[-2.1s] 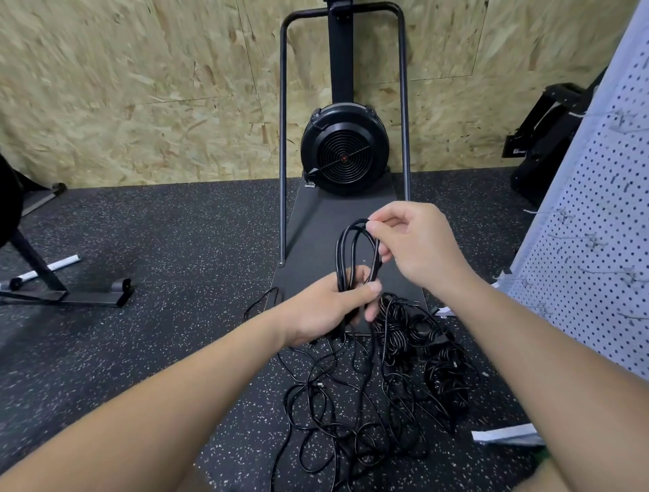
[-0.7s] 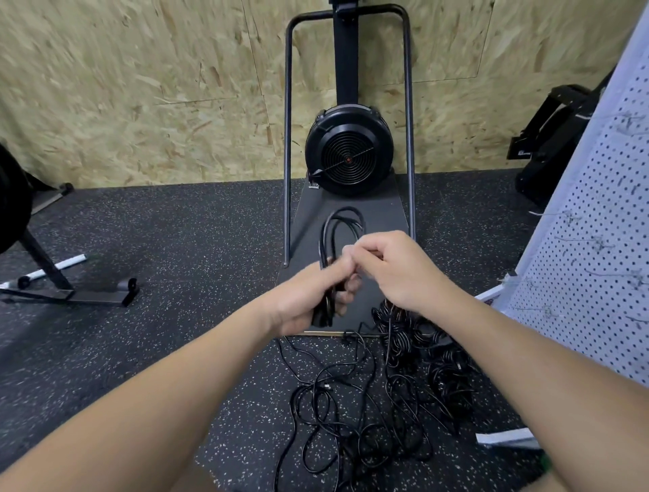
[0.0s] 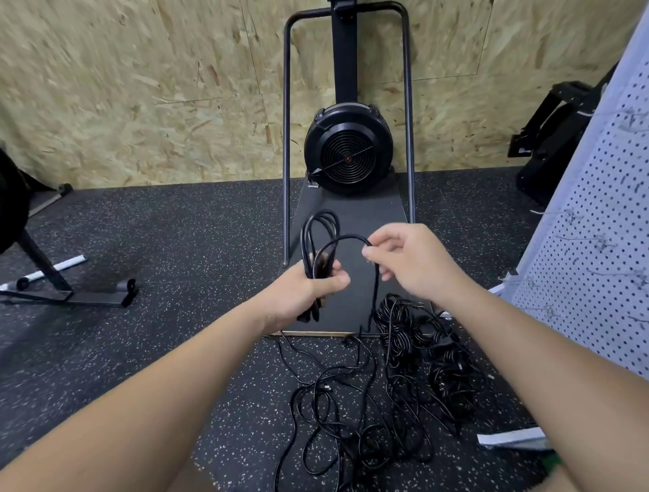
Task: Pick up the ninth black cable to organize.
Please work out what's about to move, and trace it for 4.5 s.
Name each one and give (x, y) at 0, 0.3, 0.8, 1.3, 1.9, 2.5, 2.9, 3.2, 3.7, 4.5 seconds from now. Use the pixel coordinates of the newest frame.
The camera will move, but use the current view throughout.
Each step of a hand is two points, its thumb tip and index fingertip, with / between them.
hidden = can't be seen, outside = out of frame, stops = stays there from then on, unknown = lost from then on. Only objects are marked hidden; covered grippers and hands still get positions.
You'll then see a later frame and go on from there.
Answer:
long black cable: (320, 256) (353, 264) (343, 257) (294, 232) (330, 266) (321, 259) (354, 267) (359, 267) (313, 243) (311, 243)
left hand: (348, 281)/(340, 272) (375, 288)/(363, 304) (367, 272)/(362, 275) (319, 238)/(312, 246) (350, 245)/(349, 285) (348, 285)/(345, 277) (381, 289)/(364, 305) (380, 287)/(365, 303) (339, 241)/(330, 262) (333, 227)/(336, 265)
right hand: (367, 249)/(369, 252) (374, 223)/(372, 227) (395, 226)/(381, 223) (352, 348)/(348, 334) (337, 273)/(361, 277) (373, 267)/(380, 269) (372, 225)/(377, 232) (375, 223)/(389, 226) (344, 340)/(344, 325) (347, 257)/(358, 287)

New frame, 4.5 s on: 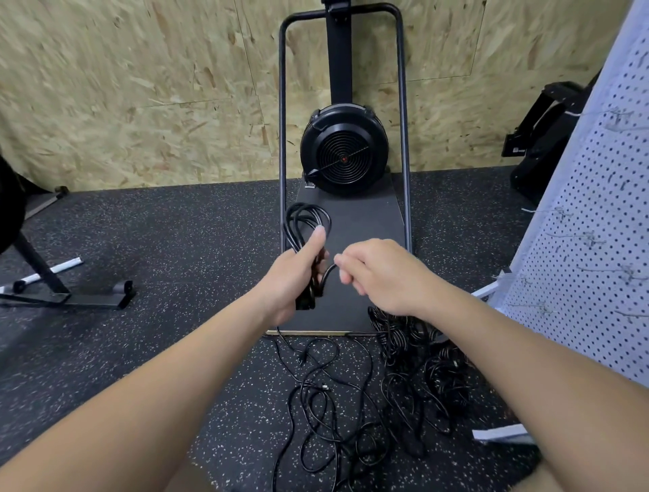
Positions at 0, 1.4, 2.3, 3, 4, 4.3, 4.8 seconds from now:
long black cable: (305, 241) (346, 263) (311, 238) (270, 233) (331, 259) (325, 258) (307, 243)
left hand: (327, 226)/(330, 263) (382, 294)/(382, 283) (337, 247)/(339, 245) (299, 233)/(301, 234) (361, 261)/(359, 282) (348, 286)/(350, 278) (325, 267)/(340, 252)
right hand: (340, 255)/(352, 284) (345, 216)/(351, 233) (350, 334)/(346, 310) (349, 280)/(345, 299) (337, 262)/(362, 274) (343, 261)/(350, 252) (343, 296)/(342, 285)

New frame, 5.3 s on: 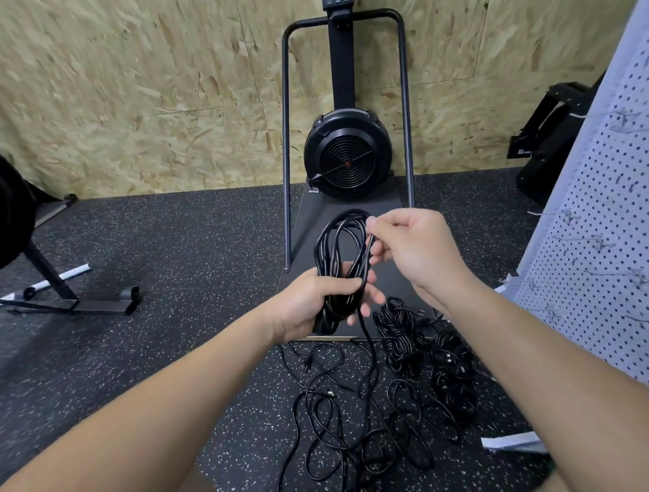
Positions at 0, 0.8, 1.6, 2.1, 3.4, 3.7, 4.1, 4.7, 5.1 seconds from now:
long black cable: (342, 266) (311, 240) (326, 260) (327, 262) (328, 253) (300, 237) (271, 229) (345, 276) (307, 242)
left hand: (364, 285)/(372, 281) (339, 247)/(336, 250) (340, 233)/(348, 271) (342, 299)/(352, 279) (354, 260)/(356, 266) (332, 238)/(326, 246) (302, 236)/(299, 248) (375, 309)/(373, 294) (335, 267)/(337, 256)
right hand: (372, 223)/(369, 236) (374, 327)/(350, 307) (343, 241)/(353, 268) (359, 275)/(367, 264) (385, 248)/(377, 230) (350, 333)/(342, 309) (341, 299)/(345, 299) (345, 267)/(375, 274) (352, 295)/(356, 297)

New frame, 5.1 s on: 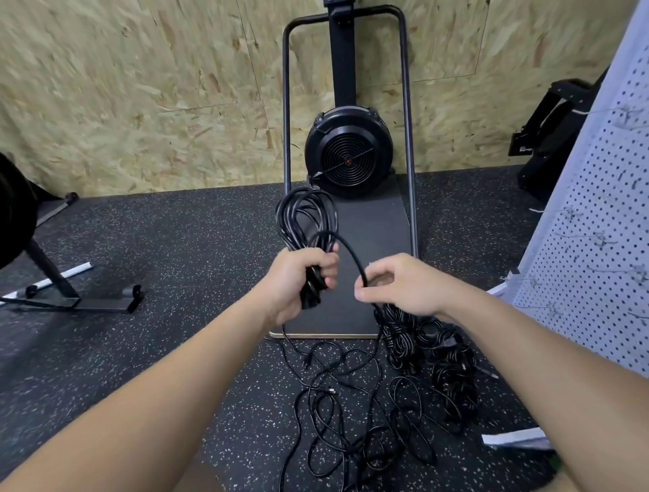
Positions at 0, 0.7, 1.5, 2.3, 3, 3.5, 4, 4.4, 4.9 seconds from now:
long black cable: (309, 239) (350, 261) (285, 222) (293, 225) (323, 262) (326, 254) (340, 268) (359, 270) (367, 274)
left hand: (337, 264)/(339, 253) (380, 278)/(379, 279) (317, 231)/(315, 232) (323, 234)/(316, 237) (346, 236)/(352, 270) (345, 284)/(353, 275) (360, 306)/(371, 287) (389, 290)/(383, 294) (375, 312)/(392, 292)
right hand: (354, 292)/(358, 295) (376, 213)/(378, 220) (335, 294)/(341, 284) (370, 229)/(380, 251) (352, 250)/(369, 266) (371, 274)/(381, 265) (366, 220)/(361, 244) (358, 227)/(376, 186) (371, 229)/(357, 228)

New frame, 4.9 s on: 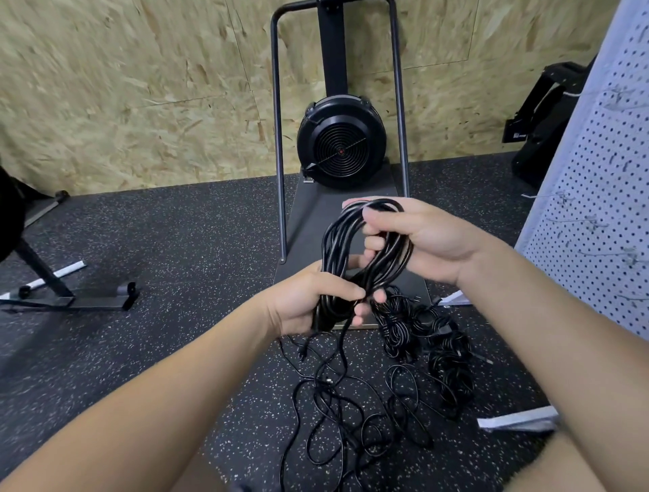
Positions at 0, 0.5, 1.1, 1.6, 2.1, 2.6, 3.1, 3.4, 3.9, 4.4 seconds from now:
long black cable: (357, 264) (365, 270) (341, 240) (260, 212) (340, 279) (336, 304) (383, 325) (343, 254) (331, 275) (374, 337)
left hand: (366, 301)/(383, 281) (392, 293)/(385, 300) (362, 254)/(358, 278) (288, 212)/(286, 233) (369, 293)/(344, 311) (345, 337)/(332, 332) (364, 355)/(344, 343) (345, 296)/(331, 286) (315, 301)/(305, 298) (358, 353)/(335, 337)
right hand: (360, 218)/(345, 217) (366, 211)/(393, 215) (359, 190)/(335, 225) (358, 277)/(371, 290) (361, 242)/(381, 248) (361, 279)/(372, 284) (363, 277)/(376, 281) (365, 275)/(368, 291) (340, 312)/(351, 320) (350, 299)/(369, 288)

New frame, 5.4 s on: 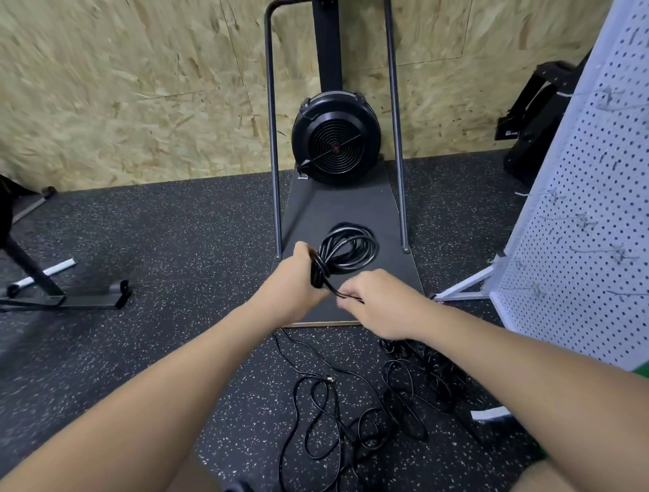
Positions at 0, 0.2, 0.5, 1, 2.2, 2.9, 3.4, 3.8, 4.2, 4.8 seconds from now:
long black cable: (335, 256) (338, 271) (353, 302) (367, 299) (363, 323) (344, 254) (331, 274) (367, 320) (361, 281) (327, 253)
left hand: (326, 291)/(312, 263) (322, 297)/(309, 281) (344, 315)/(326, 295) (349, 320)/(347, 300) (341, 327)/(350, 302) (341, 281)/(338, 248) (338, 297)/(307, 279) (368, 340)/(355, 306) (367, 308)/(352, 282) (328, 276)/(314, 241)
right hand: (343, 299)/(362, 314) (341, 302)/(356, 311) (354, 291)/(365, 297) (363, 269)/(367, 274) (357, 277)/(369, 279) (368, 284)/(365, 298) (341, 306)/(367, 316) (357, 277)/(371, 284) (382, 266)/(380, 272) (360, 292)/(375, 303)

